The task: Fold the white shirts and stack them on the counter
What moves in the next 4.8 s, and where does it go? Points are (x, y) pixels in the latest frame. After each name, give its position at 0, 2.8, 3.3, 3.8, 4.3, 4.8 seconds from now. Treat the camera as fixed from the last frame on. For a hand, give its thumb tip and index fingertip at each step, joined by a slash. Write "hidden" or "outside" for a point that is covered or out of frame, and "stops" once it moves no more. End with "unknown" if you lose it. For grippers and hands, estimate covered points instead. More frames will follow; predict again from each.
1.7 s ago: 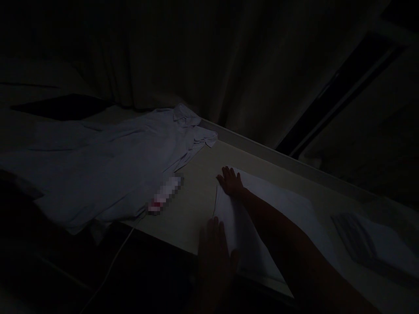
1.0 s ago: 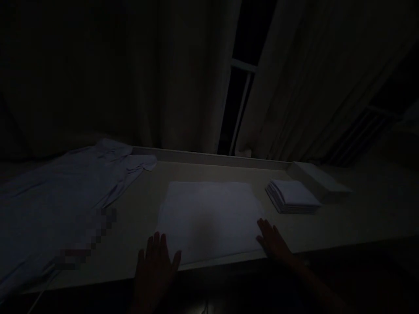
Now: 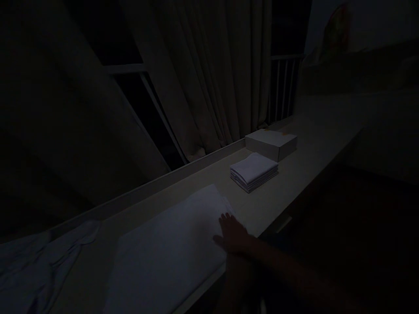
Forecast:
white shirt: (170, 253) (163, 268) (142, 256) (173, 240) (179, 253) (189, 256)
left hand: (257, 250)/(256, 229) outside outside (112, 295)/(100, 290) outside outside
right hand: (215, 240)/(219, 220) (246, 205)/(243, 205) (208, 156)/(208, 154) (223, 207)/(224, 200) (244, 222)/(239, 216) unknown

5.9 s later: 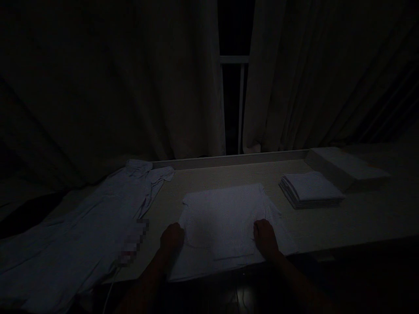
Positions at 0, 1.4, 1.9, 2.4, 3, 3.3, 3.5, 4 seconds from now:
right hand: (258, 226)/(255, 227) (259, 226)/(257, 227) (259, 226)/(257, 227) (258, 226)/(256, 227) (258, 226)/(256, 228) (242, 223)/(239, 219) (198, 228)/(196, 215) (187, 229)/(184, 220)

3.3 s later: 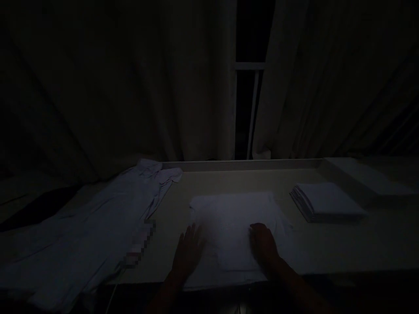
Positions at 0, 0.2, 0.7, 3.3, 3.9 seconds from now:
white shirt: (236, 235) (241, 233) (241, 233) (237, 241) (230, 246)
left hand: (202, 242)/(203, 227) (199, 241)/(199, 226) (194, 243)/(196, 228) (196, 205)/(194, 206) (191, 218)/(193, 220)
right hand: (251, 231)/(249, 227) (206, 233)/(204, 219) (194, 234)/(191, 223) (218, 225)/(217, 213) (192, 199)/(196, 199)

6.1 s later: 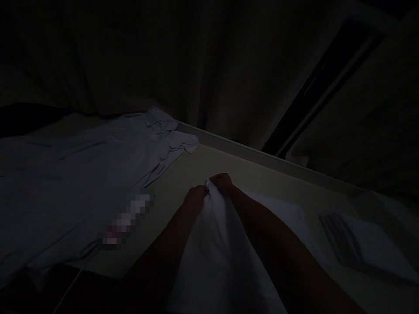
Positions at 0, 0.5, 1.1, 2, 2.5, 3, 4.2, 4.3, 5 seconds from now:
white shirt: (239, 249) (238, 248) (242, 248) (251, 252) (273, 258) (290, 255) (298, 264) (298, 266) (287, 256)
right hand: (210, 179)/(212, 181) (210, 179)/(212, 181) (209, 177)/(211, 177) (268, 256)/(271, 236) (338, 267)/(330, 254) (329, 264)/(323, 252) unknown

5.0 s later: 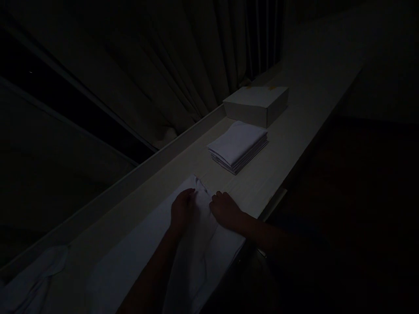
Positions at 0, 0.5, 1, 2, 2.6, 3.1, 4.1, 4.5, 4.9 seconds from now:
white shirt: (170, 257) (180, 242) (178, 239) (181, 239) (179, 244) (177, 246) (164, 268) (158, 278) (148, 287)
left hand: (192, 198)/(195, 191) (196, 185)/(199, 183) (193, 179)/(195, 175) (196, 188)/(197, 177) (202, 188)/(196, 177) unknown
right hand: (215, 210)/(215, 210) (212, 210)/(213, 210) (211, 206)/(210, 202) (209, 206)/(209, 202) (213, 209)/(213, 206) (204, 235)/(209, 205) (209, 255)/(205, 253) (208, 254)/(211, 247) (202, 255)/(204, 247)

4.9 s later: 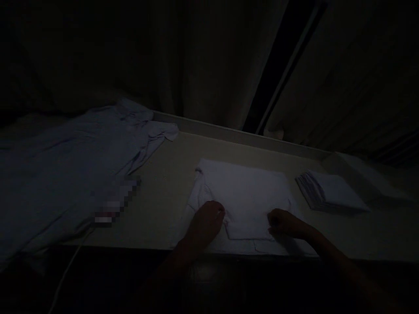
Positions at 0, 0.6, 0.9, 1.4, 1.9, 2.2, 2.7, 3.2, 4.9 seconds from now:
left hand: (221, 213)/(222, 212) (184, 205)/(185, 200) (192, 199)/(192, 197) (201, 194)/(201, 201) (200, 191)/(202, 194) (196, 183)/(194, 182) (201, 169)/(201, 171) (202, 170)/(202, 171) (200, 168)/(200, 164)
right hand: (270, 226)/(273, 224) (194, 205)/(201, 203) (199, 203)/(203, 202) (197, 204)/(201, 197) (211, 183)/(209, 178) (215, 184)/(214, 178) (215, 185)/(213, 180) (216, 176)/(214, 179) unknown

